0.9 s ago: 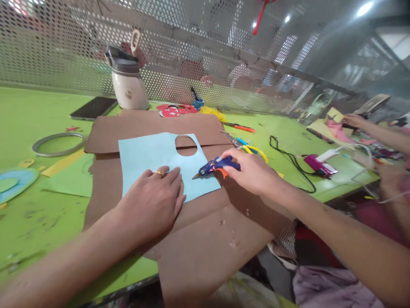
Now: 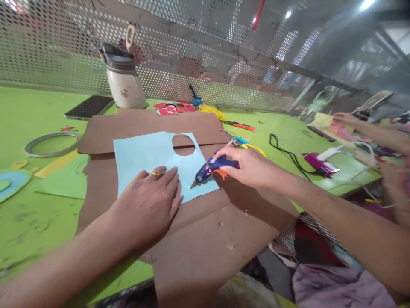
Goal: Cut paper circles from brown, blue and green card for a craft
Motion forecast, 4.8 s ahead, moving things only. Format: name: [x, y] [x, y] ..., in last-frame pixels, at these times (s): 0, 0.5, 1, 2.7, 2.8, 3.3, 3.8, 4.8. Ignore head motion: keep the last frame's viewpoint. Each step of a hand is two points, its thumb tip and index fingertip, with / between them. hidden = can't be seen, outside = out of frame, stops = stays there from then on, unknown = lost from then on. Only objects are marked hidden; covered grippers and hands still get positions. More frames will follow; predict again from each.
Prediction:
blue hot glue gun: [213, 166] [217, 162] [209, 161] [221, 150] [220, 153] [226, 159] [217, 156] [235, 141]
brown card circle: hidden hidden hidden hidden hidden hidden [176, 188] [168, 190]
right hand: [225, 167]/[216, 160] [227, 165]/[217, 156] [222, 163]/[211, 154] [225, 160]/[220, 158] [223, 161]/[217, 159] [230, 167]/[225, 165] [224, 165]/[218, 162] [239, 152]/[233, 151]

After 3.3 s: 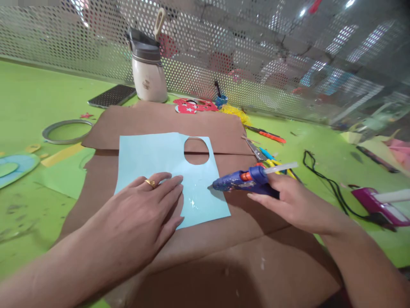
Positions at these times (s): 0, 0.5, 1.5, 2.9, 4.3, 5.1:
blue hot glue gun: [246, 181] [235, 174] [261, 159] [273, 159] [275, 166] [275, 166]
light blue card sheet with round hole: [168, 170] [168, 170] [168, 170] [173, 199] [162, 185] [162, 185]
brown card circle: hidden [178, 205] [167, 212] [205, 201] [211, 193] [212, 194]
left hand: [181, 215]/[187, 191] [183, 215]/[184, 193] [161, 206]/[185, 194] [205, 182]/[200, 179] [198, 191]/[196, 187] [203, 193]/[200, 189]
right hand: [250, 193]/[243, 187] [243, 189]/[235, 181] [266, 175]/[257, 171] [275, 161]/[265, 150] [213, 181]/[226, 183] [218, 179]/[224, 184]

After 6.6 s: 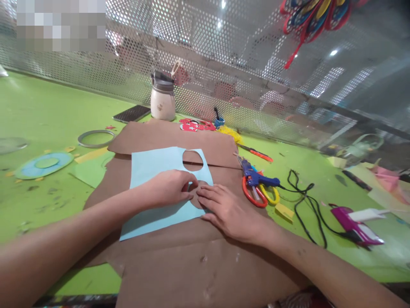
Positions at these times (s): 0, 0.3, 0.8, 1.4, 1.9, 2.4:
left hand: [190, 194]/[195, 189] [196, 196]/[195, 203] [195, 234]/[212, 203] [197, 241]/[211, 199] unknown
right hand: [203, 218]/[196, 198] [203, 220]/[196, 201] [209, 234]/[201, 203] [204, 219]/[198, 191] [210, 211]/[201, 193] [216, 211]/[210, 194]

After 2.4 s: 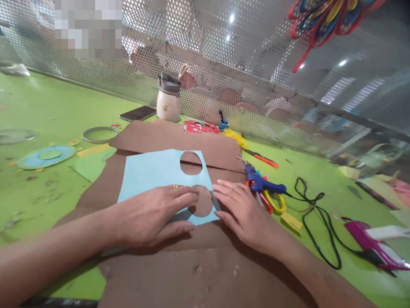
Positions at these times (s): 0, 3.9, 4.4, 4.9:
light blue card sheet with round hole: [163, 181] [163, 181] [169, 190] [179, 185]
brown card circle: [201, 201] [201, 201] [197, 204] [212, 210]
right hand: [215, 215]/[209, 196] [216, 181]/[215, 176] [195, 165]/[195, 162] [217, 159]/[213, 161]

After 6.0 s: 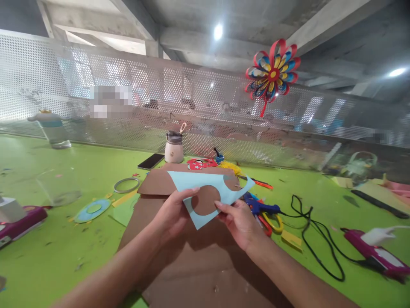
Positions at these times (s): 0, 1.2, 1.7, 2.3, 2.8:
light blue card sheet with round hole: [208, 187] [210, 194] [210, 195] [209, 197] [206, 196]
brown card circle: [206, 200] [204, 206] [204, 206] [203, 209] [202, 211]
left hand: [201, 189]/[204, 185] [195, 192]/[204, 190] [203, 200]/[206, 194] [202, 201]/[204, 197] [200, 199]/[201, 198]
right hand: [215, 203]/[217, 196] [213, 208]/[215, 206] [215, 208]/[215, 205] [211, 208]/[212, 205] [210, 212]/[208, 214]

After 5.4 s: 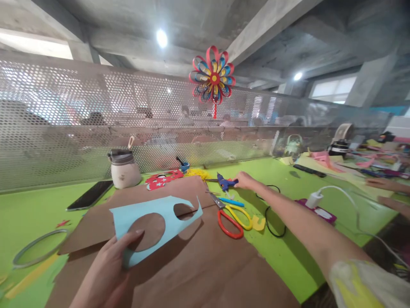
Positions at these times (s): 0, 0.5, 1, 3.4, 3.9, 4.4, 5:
light blue card sheet with round hole: hidden [160, 218] [160, 219] [132, 221] [134, 221] stops
brown card circle: hidden [142, 229] [138, 231] [124, 233] [127, 233] [129, 234] [131, 234]
scissors with red and yellow handles: [231, 216] [237, 217] [244, 218] hidden outside outside [164, 293]

